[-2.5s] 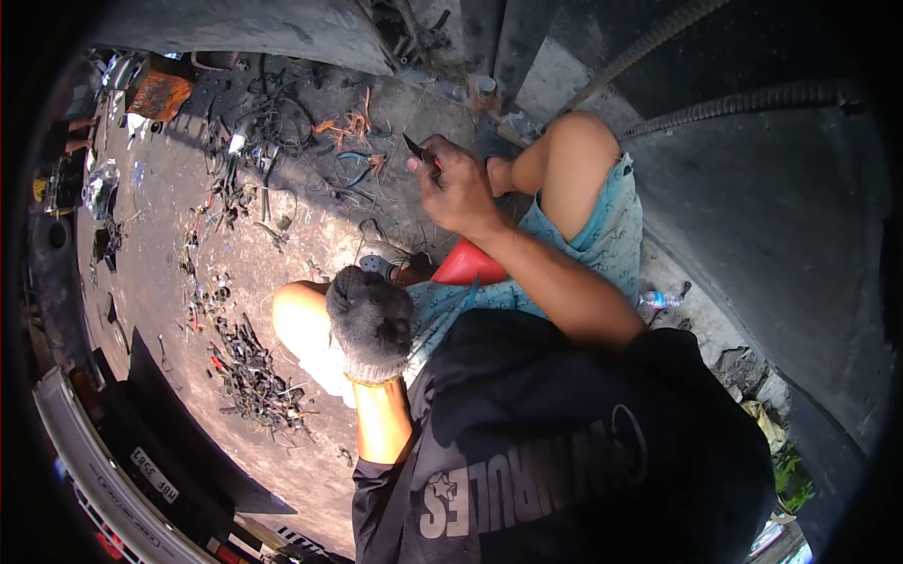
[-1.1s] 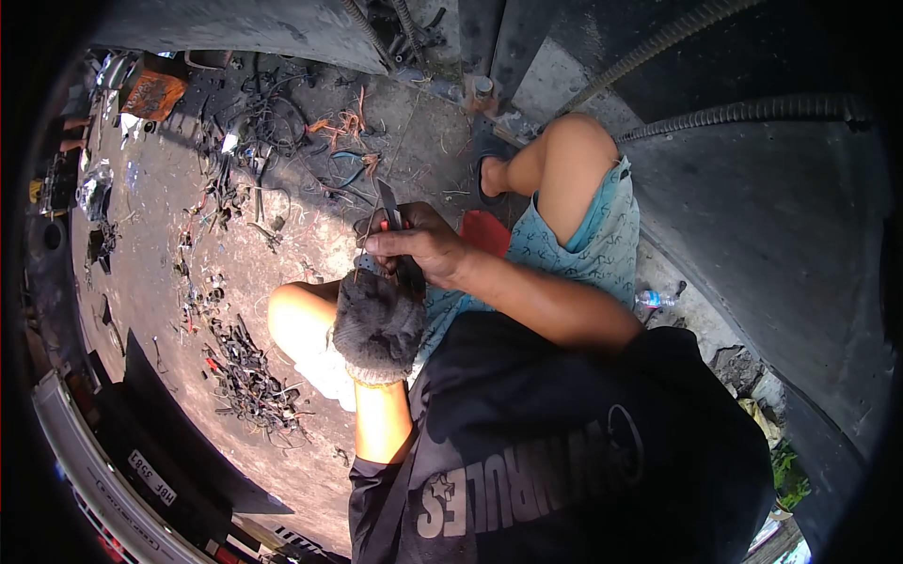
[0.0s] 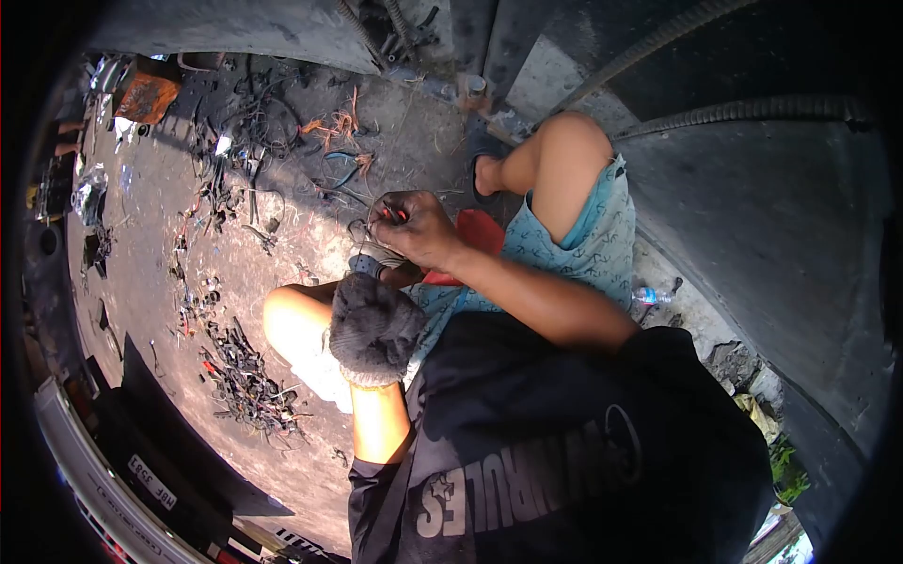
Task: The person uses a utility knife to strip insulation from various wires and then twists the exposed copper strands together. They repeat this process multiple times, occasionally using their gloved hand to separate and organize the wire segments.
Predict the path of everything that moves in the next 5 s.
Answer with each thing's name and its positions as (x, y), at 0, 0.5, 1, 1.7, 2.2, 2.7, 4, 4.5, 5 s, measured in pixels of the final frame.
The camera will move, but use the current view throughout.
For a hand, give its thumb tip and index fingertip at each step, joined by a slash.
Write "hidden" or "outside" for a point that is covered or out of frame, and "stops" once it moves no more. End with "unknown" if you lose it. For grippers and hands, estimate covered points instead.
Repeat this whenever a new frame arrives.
red and black utility knife: (394, 217) (405, 220) (406, 219) (399, 222) (395, 217) (399, 219) (408, 226) (399, 215) (415, 206)
thin cream insulated copper wire: (367, 233) (371, 213) (374, 208) (367, 215) (376, 210) (381, 221) (370, 233) (383, 224) (391, 214)
left hand: (361, 308)/(363, 315) (357, 310)/(359, 313) (361, 303)/(362, 313) (341, 285)/(353, 315) (413, 308)/(395, 315) (412, 309)/(400, 316) (382, 302)/(374, 310) (380, 252)/(376, 226) (351, 196)/(343, 208)
right hand: (372, 230)/(377, 227) (376, 215)/(364, 211) (378, 215)/(360, 214) (368, 224)/(360, 220) (365, 234)/(364, 224) (371, 226)/(373, 214) (376, 227)/(375, 227) (383, 229)/(388, 231) (396, 223)/(389, 222)

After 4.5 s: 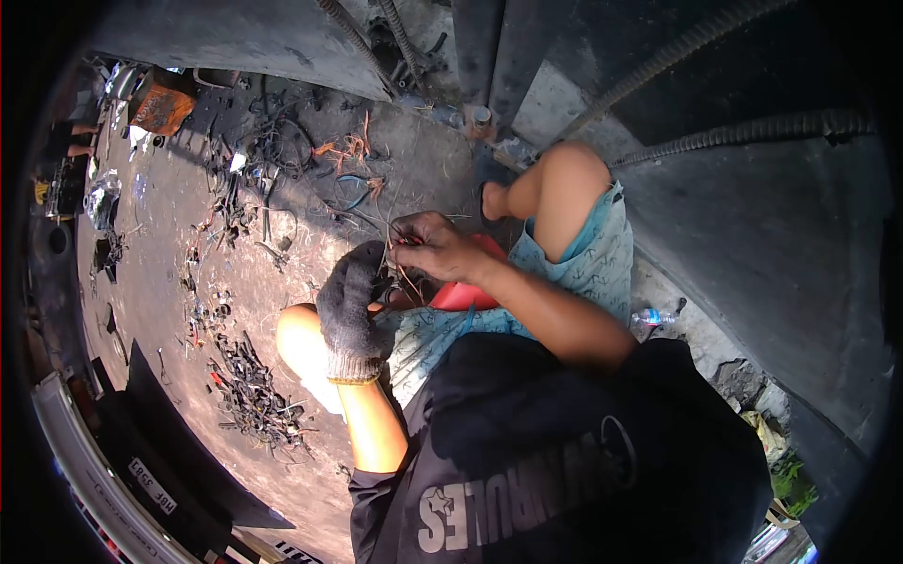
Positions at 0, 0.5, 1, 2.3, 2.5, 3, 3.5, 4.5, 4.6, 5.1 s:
red and black utility knife: (408, 241) (422, 234) (442, 203) (465, 231) (458, 221) (455, 213) (436, 225) (430, 161) (441, 149) (437, 156)
thin cream insulated copper wire: (392, 250) (401, 241) (425, 206) (449, 234) (430, 223) (404, 206) (380, 192) (377, 176) (380, 168) (403, 139)
left hand: (389, 276)/(386, 252) (363, 222)/(355, 233) (328, 176)/(341, 182) (357, 202)/(372, 199) (367, 209)/(381, 209) (255, 268)/(263, 272) (334, 251)/(343, 256) (342, 256)/(346, 251) (344, 257)/(346, 254) (390, 196)/(385, 212)
right hand: (393, 254)/(397, 256) (405, 249)/(398, 248) (416, 207)/(408, 211) (442, 205)/(444, 198) (443, 193)/(434, 189) (449, 196)/(435, 183) (418, 224)/(410, 207) (411, 181)/(418, 170) (423, 166)/(432, 158) (425, 157)/(426, 157)

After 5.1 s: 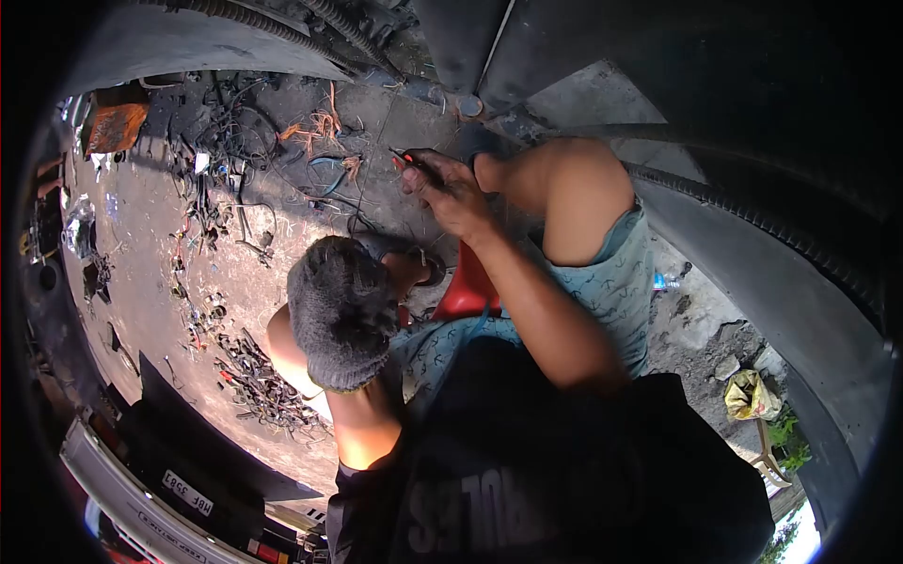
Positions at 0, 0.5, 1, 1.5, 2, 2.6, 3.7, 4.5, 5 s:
red and black utility knife: (416, 164) (384, 167) (402, 157) (374, 183) (401, 151) (409, 119) (406, 103) (351, 217) (354, 216)
thin cream insulated copper wire: (367, 176) (344, 181) (346, 169) (324, 181) (346, 180) (351, 160) (337, 165) (325, 204) (328, 203)
left hand: (365, 266)/(362, 280) (329, 293)/(325, 293) (317, 302)/(305, 279) (305, 295)/(291, 280) (319, 308)/(296, 287) (318, 308)/(308, 295) (304, 311)/(302, 305) (309, 311)/(306, 311) (314, 303)/(319, 312)
right hand: (402, 172)/(403, 163) (373, 183)/(379, 169) (392, 171)/(402, 155) (368, 201)/(377, 178) (392, 163)/(407, 147) (396, 132)/(408, 124) (402, 109)/(417, 106) (326, 227)/(330, 229) (327, 232)/(331, 234)

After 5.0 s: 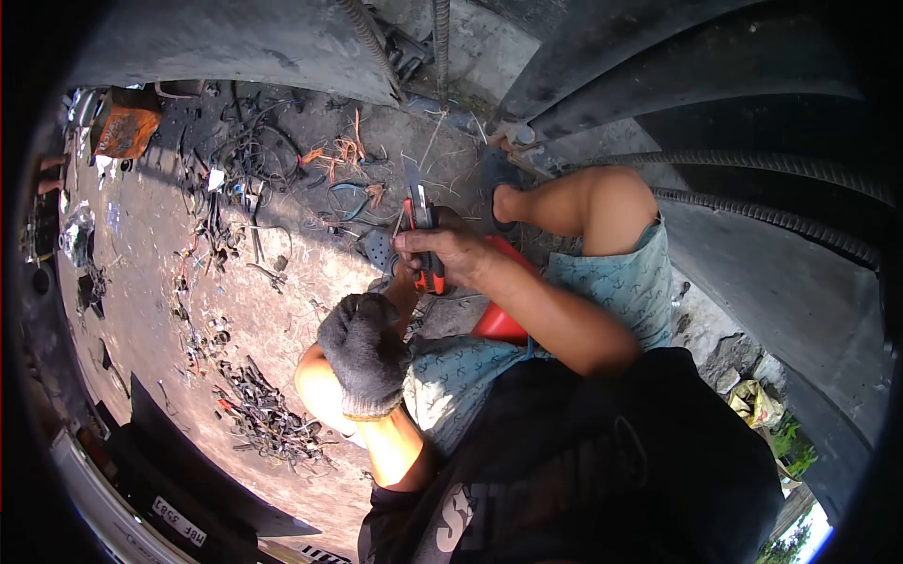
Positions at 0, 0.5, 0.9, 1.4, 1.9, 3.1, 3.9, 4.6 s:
red and black utility knife: (423, 227) (423, 223) (417, 227) (452, 194) (436, 204) (461, 151) (485, 180) (457, 177)
thin cream insulated copper wire: (404, 211) (403, 211) (401, 212) (405, 200) (414, 196) (444, 132) (459, 145) (443, 193)
left hand: (387, 307)/(389, 317) (389, 313)/(390, 316) (389, 328)/(381, 315) (371, 321)/(360, 303) (383, 317)/(372, 299) (324, 121)/(321, 111) (363, 130)/(342, 149) (338, 136)/(322, 149)
right hand: (397, 240)/(397, 243) (397, 237)/(399, 241) (398, 239)/(399, 234) (436, 198)/(432, 197) (414, 206)/(415, 206) (437, 161)/(443, 167) (482, 184)/(484, 175) (434, 186)/(444, 178)

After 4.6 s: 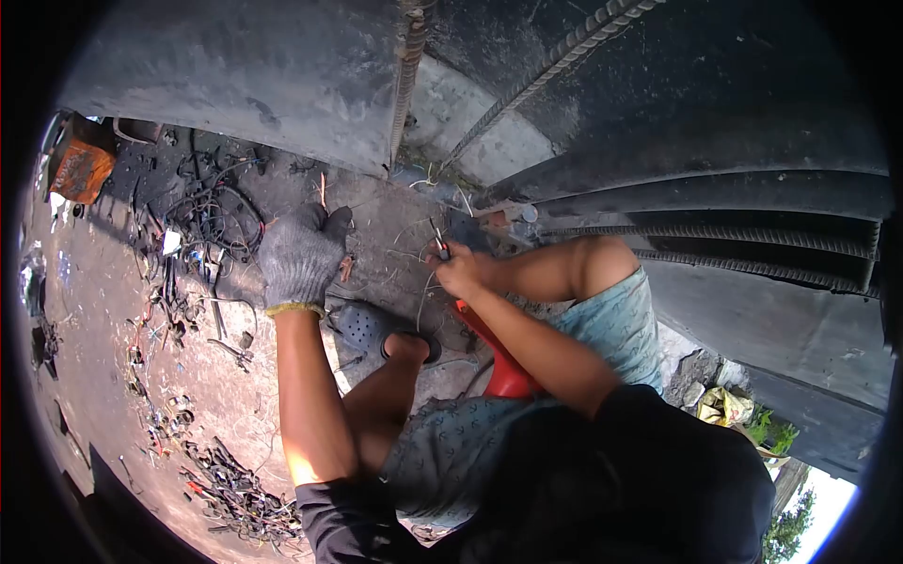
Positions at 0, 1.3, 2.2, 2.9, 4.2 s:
red and black utility knife: (444, 251) (456, 171) (456, 201) (463, 263) (508, 262)
thin cream insulated copper wire: (430, 268) (425, 178) (418, 197) (451, 235) (484, 251)
left hand: (344, 214)/(322, 226) (429, 187)/(427, 194) (407, 225)/(395, 223) (409, 306)/(393, 302) (471, 305)/(466, 279)
right hand: (423, 261)/(430, 252) (431, 159)/(438, 160) (446, 167)/(444, 169) (436, 249)/(434, 246) (479, 258)/(474, 251)

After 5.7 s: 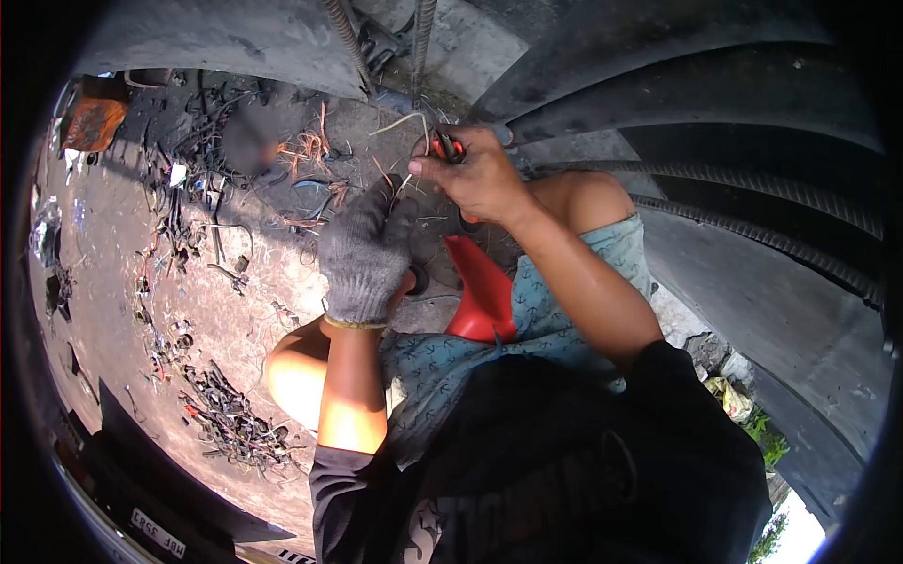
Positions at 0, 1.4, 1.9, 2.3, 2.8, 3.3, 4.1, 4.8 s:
red and black utility knife: (450, 149) (453, 176) (410, 191) (402, 209) (430, 161) (420, 196) (412, 193) (443, 156)
thin cream insulated copper wire: (423, 145) (451, 139) (375, 130) (385, 138) (371, 152) (385, 147) (361, 169) (397, 176)
left hand: (397, 205)/(388, 188) (392, 203)/(395, 177) (361, 195)/(362, 187) (373, 213)/(368, 204) (364, 220)/(354, 219) (365, 223)/(357, 206) (361, 227)/(362, 242) (384, 212)/(396, 202)
right hand: (408, 170)/(416, 164) (413, 162)/(419, 159) (402, 207)/(412, 185) (419, 225)/(410, 214) (433, 184)/(436, 174) (380, 219)/(380, 206) (401, 215)/(409, 200) (403, 169)/(405, 165)

